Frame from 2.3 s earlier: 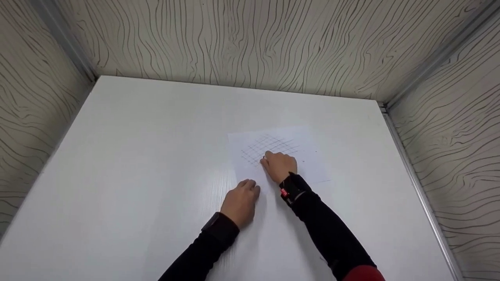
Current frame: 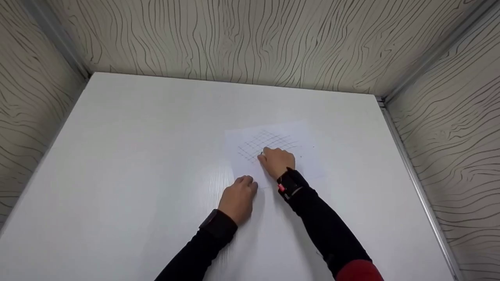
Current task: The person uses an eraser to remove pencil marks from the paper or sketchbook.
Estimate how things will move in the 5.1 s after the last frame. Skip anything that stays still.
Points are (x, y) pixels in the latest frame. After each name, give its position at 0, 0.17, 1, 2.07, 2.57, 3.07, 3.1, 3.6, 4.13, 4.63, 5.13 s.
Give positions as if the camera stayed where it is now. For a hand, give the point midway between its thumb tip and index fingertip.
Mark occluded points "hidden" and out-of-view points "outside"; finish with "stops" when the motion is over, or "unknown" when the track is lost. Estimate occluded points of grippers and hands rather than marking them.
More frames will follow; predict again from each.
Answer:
small white eraser: (262, 154) (265, 149) (269, 157) (267, 162) (268, 162) (270, 162) (271, 161) (269, 162) (273, 161) stops
right hand: (268, 165) (273, 161) (279, 165) (275, 171) (276, 170) (277, 170) (279, 169) (276, 171) (280, 172) (286, 168) (282, 167)

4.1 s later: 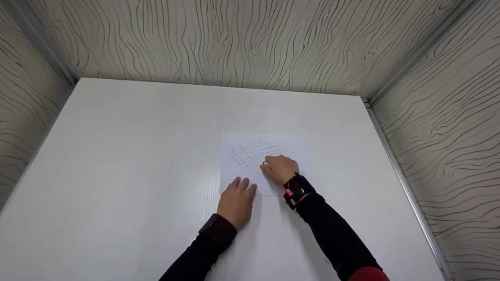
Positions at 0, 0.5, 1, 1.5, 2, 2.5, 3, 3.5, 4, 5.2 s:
white paper with pencil crosshatching: (265, 162) (265, 162) (265, 162) (265, 162) (265, 162) (265, 162) (265, 162) (265, 168) (256, 172) (254, 170)
small white eraser: (265, 162) (269, 160) (266, 159) (270, 161) (272, 162) (272, 160) (277, 156) (288, 156) (287, 160) (277, 162)
right hand: (272, 173) (277, 169) (274, 168) (277, 170) (280, 171) (281, 170) (283, 170) (295, 168) (292, 173) (282, 174)

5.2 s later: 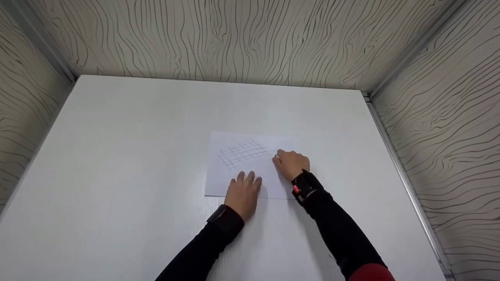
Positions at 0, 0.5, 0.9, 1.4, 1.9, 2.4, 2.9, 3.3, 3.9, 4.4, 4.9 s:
white paper with pencil crosshatching: (253, 164) (253, 164) (253, 164) (253, 164) (253, 164) (253, 164) (253, 164) (253, 164) (253, 164) (253, 164) (264, 163)
small white eraser: (277, 156) (280, 154) (266, 161) (269, 159) (276, 160) (275, 161) (277, 161) (285, 156) (281, 159) (297, 159) (291, 162)
left hand: (262, 191) (262, 191) (262, 191) (263, 191) (263, 191) (263, 191) (263, 191) (262, 191) (263, 191) (266, 191) (251, 186)
right hand: (282, 168) (286, 167) (275, 171) (278, 169) (285, 169) (285, 170) (287, 170) (293, 168) (290, 170) (302, 170) (298, 175)

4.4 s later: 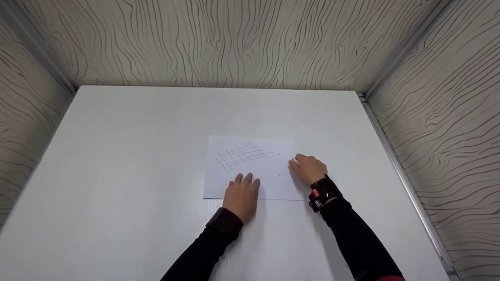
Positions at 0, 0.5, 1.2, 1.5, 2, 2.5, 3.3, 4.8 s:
white paper with pencil crosshatching: (252, 167) (261, 165) (268, 160) stops
small white eraser: (294, 160) (288, 164) (251, 165) (248, 166) (245, 167) (244, 167) (262, 157) (244, 164)
left hand: (264, 192) (249, 188) (243, 188) stops
right hand: (299, 171) (295, 176) (260, 176) (257, 177) (256, 176) (256, 176) (268, 169) (255, 173)

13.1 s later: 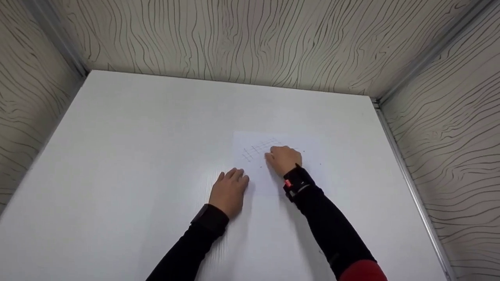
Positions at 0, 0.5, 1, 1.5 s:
white paper with pencil crosshatching: (280, 164) (280, 164) (280, 164) (270, 169)

